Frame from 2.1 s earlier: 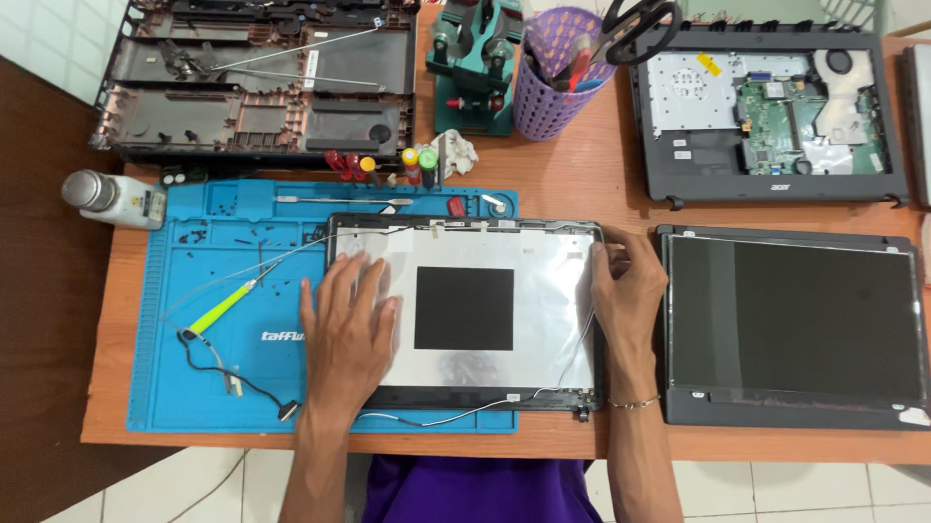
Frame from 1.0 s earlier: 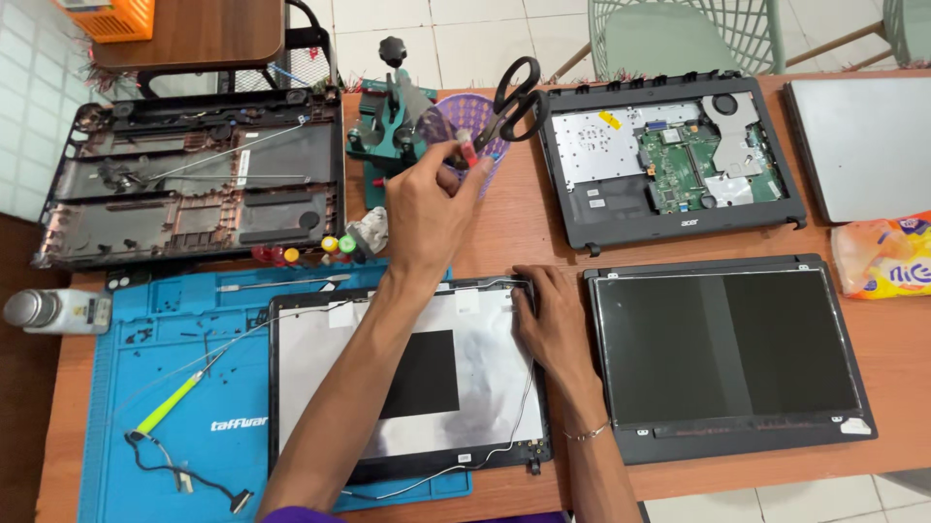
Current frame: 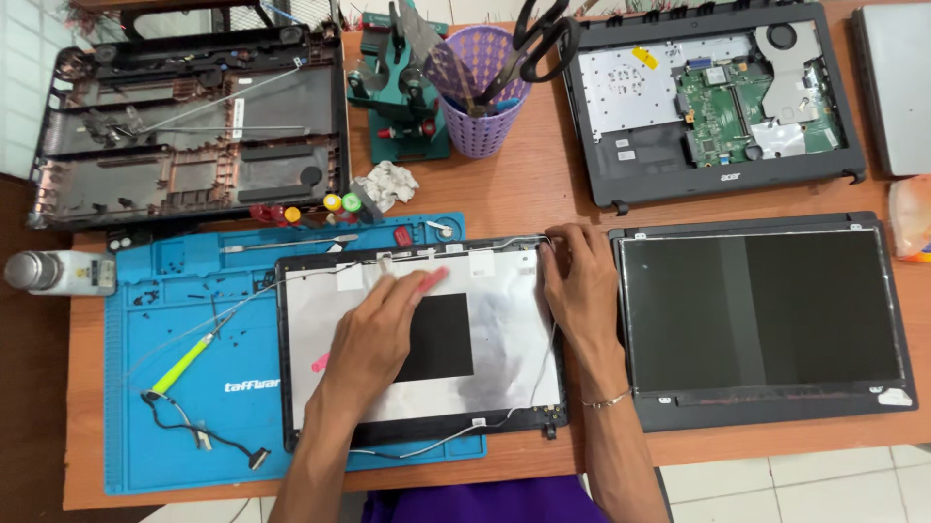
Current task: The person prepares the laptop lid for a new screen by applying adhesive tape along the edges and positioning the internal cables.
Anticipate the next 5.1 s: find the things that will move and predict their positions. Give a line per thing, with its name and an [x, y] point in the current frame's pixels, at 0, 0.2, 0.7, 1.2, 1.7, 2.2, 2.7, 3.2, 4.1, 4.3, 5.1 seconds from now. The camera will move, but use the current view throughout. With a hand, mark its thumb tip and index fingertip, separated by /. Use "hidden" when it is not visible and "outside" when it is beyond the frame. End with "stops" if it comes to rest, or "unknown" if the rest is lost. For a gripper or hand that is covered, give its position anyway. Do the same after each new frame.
pink pry tool: [381, 318] [356, 326] [367, 303] [377, 301] [378, 293] [398, 288] [396, 285] [404, 275] [429, 259] [435, 261] [447, 257]
thin white antenna cable: [543, 240] [521, 249] [484, 249] [487, 251] [496, 251] [504, 251] [506, 250] [521, 244] [534, 241] [536, 244] [544, 250]
left hand: [411, 298]/[424, 277] [379, 314]/[389, 278] [381, 294]/[380, 280] [401, 289]/[401, 277] [397, 285]/[404, 269] [422, 279]/[425, 270] [423, 278]/[426, 268] [431, 266]/[431, 259] [445, 257]/[456, 245] [447, 260]/[460, 253] [460, 254]/[467, 250]
right hand: [544, 247]/[552, 234] [510, 255]/[513, 233] [481, 258]/[476, 242] [482, 258]/[485, 250] [488, 256]/[489, 247] [494, 257]/[493, 241] [496, 254]/[498, 244] [510, 258]/[525, 232] [521, 252]/[526, 235] [522, 252]/[531, 239] [528, 253]/[538, 245]

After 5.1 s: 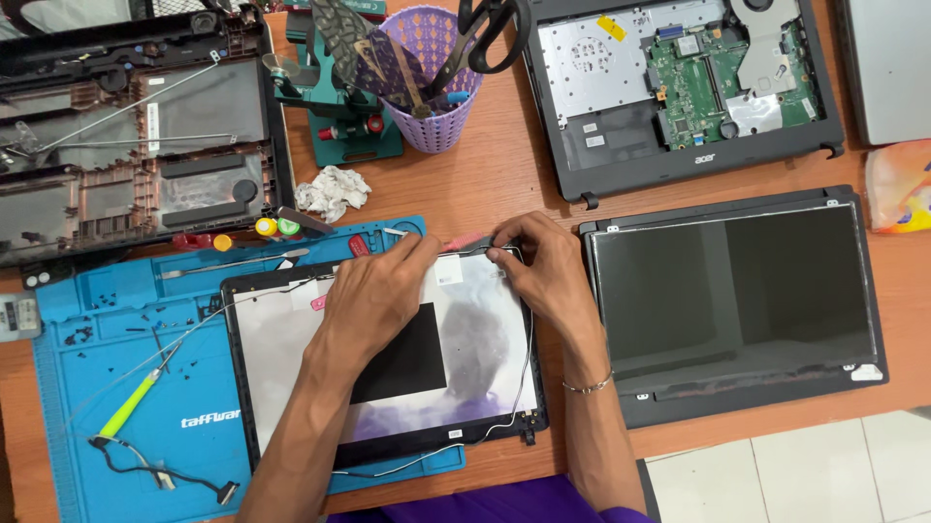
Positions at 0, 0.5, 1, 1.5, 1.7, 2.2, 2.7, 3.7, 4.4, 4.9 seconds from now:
pink pry tool: [400, 269] [397, 267] [410, 263] [395, 268] [395, 268] [403, 267] [398, 274] [410, 272] [400, 273] [383, 285]
left hand: [416, 263]/[423, 257] [413, 259]/[424, 252] [427, 256]/[440, 246] [411, 260]/[420, 251] [412, 262]/[422, 251] [431, 256]/[438, 247] [419, 271]/[427, 258] [427, 268]/[441, 252] [415, 265]/[425, 253] [397, 281]/[409, 269]
right hand: [490, 253]/[500, 244] [494, 252]/[507, 243] [492, 252]/[508, 245] [493, 252]/[508, 242] [492, 252]/[503, 240] [498, 250]/[501, 241] [503, 241]/[506, 235] [507, 231]/[507, 226] stops

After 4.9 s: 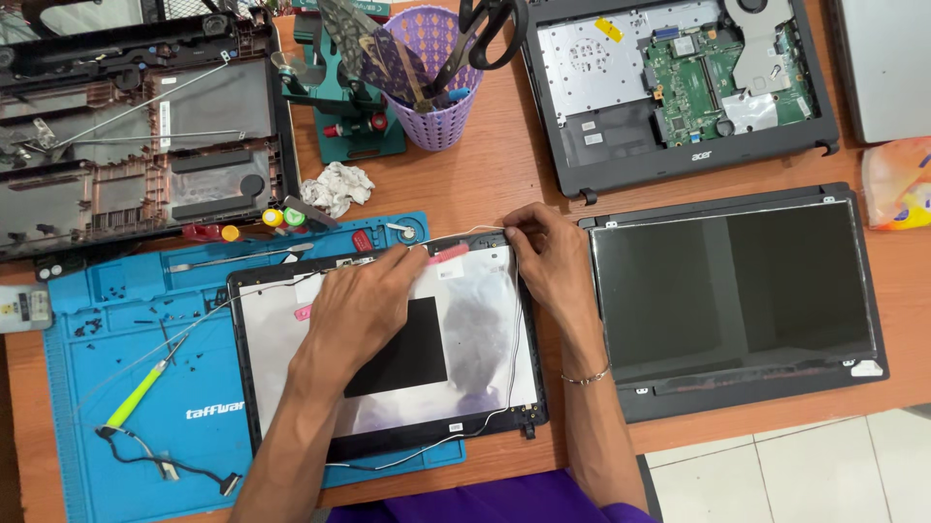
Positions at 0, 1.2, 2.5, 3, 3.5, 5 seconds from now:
pink pry tool: [386, 280] [383, 274] [385, 273] [356, 284] [349, 299] [333, 305]
thin white antenna cable: [505, 228] [501, 230] [500, 228] [500, 230] [493, 231] [486, 235]
left hand: [399, 276]/[411, 265] [399, 268]/[411, 254] [400, 267]/[415, 250] [372, 278]/[384, 263] [362, 293]/[376, 275] [346, 299]/[362, 277]
right hand: [510, 227]/[508, 220] [508, 228]/[507, 222] [507, 228]/[504, 222] [508, 227]/[504, 222] [474, 249]/[487, 227] [470, 253]/[483, 235]

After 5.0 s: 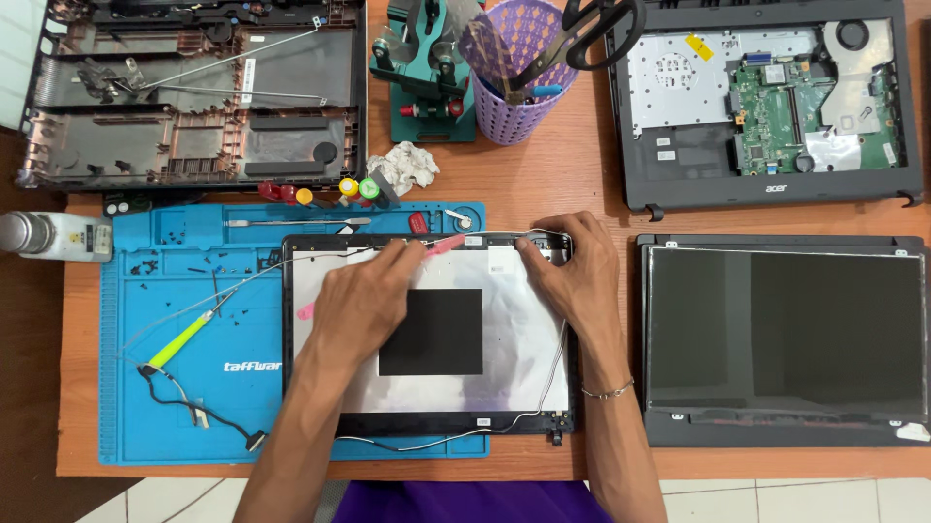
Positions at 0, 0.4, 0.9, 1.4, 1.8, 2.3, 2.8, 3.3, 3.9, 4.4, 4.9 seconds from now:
pink pry tool: [383, 276] [384, 278] [381, 281] [389, 311] [382, 316] [387, 315] [400, 314] [402, 299] [394, 288] [408, 274] [404, 278]
thin white antenna cable: [541, 231] [539, 232] [540, 231] [539, 233] [539, 236] [539, 237] [538, 237] [540, 237] [536, 237] [535, 236] [516, 236]
left hand: [395, 272]/[415, 253] [400, 272]/[413, 255] [395, 275]/[409, 262] [406, 305]/[418, 293] [396, 307]/[411, 290] [402, 309]/[417, 288] [413, 307]/[428, 293] [413, 297]/[428, 278] [414, 281]/[422, 271] [418, 273]/[437, 253] [415, 279]/[434, 253]
right hand: [523, 246]/[538, 230] [523, 246]/[538, 230] [521, 246]/[537, 231] [521, 247]/[537, 232] [519, 249]/[536, 232] [522, 249]/[537, 233] [521, 249]/[536, 233] [521, 249]/[536, 233] [520, 249]/[536, 234] [525, 238]/[535, 237] [504, 238]/[506, 230]

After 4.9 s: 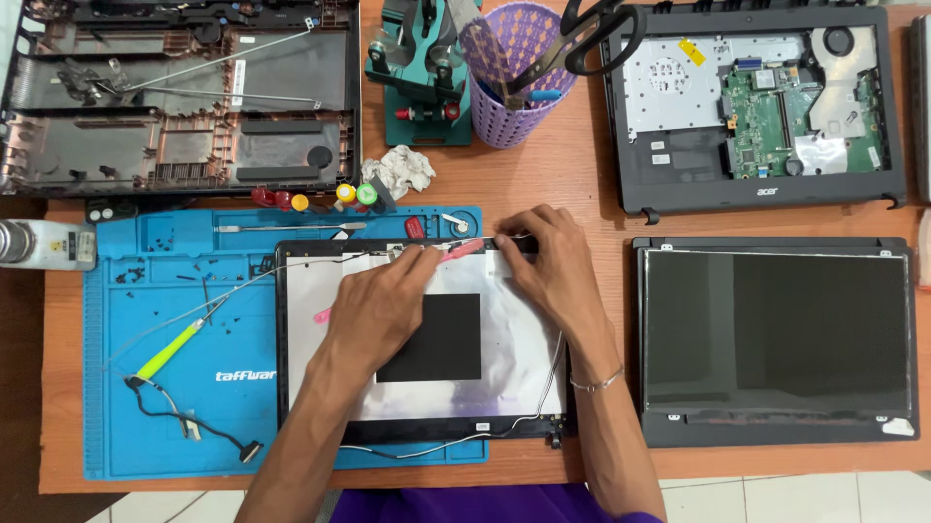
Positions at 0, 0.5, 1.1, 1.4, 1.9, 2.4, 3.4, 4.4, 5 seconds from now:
pink pry tool: [400, 280] [372, 280] [369, 279] [355, 279] [367, 269] [372, 266] [368, 268] [355, 268] [347, 275]
thin white antenna cable: [512, 237] [504, 234] [501, 229] [495, 236] [482, 245] stops
left hand: [411, 281]/[430, 255] [384, 281]/[405, 258] [381, 279]/[396, 259] [371, 268]/[383, 256] [381, 266]/[398, 245] [384, 264]/[402, 246] [384, 266]/[402, 244] [366, 262]/[382, 249] [360, 269]/[374, 256]
right hand: [500, 240]/[502, 232] [494, 232]/[499, 230] [491, 228]/[497, 227] [483, 237]/[490, 232] [472, 257]/[474, 249] stops

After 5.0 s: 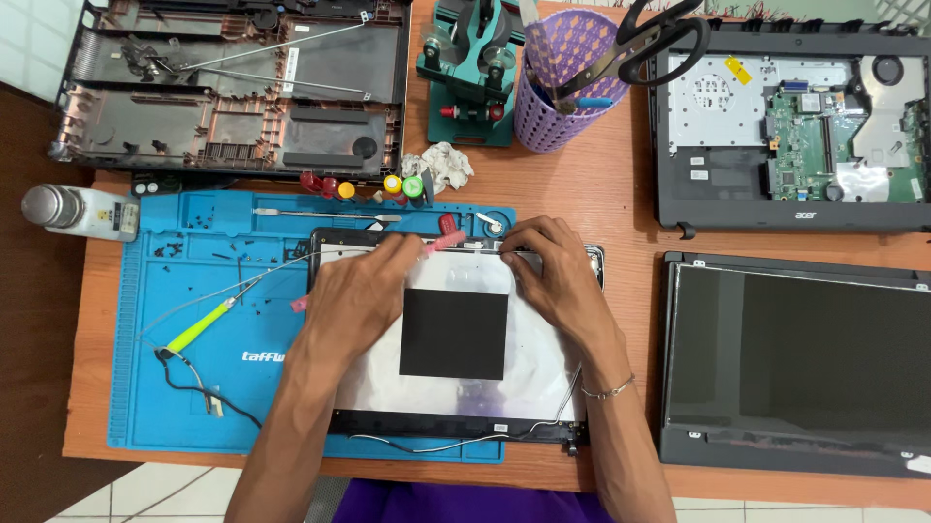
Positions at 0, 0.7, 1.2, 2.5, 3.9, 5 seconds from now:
pink pry tool: [380, 270] [367, 296] [361, 302] [370, 278] [370, 283] [346, 297]
thin white antenna cable: [515, 251] [504, 250] [496, 253] [491, 246] stops
left hand: [393, 266]/[407, 253] [387, 287]/[392, 276] [384, 293]/[385, 281] [385, 275]/[399, 256] [384, 280]/[399, 258] [360, 288]/[366, 270]
right hand: [505, 260]/[507, 253] [497, 262]/[494, 252] [491, 264]/[488, 252] [484, 267]/[470, 251] [487, 267]/[473, 252] [492, 264]/[476, 253]

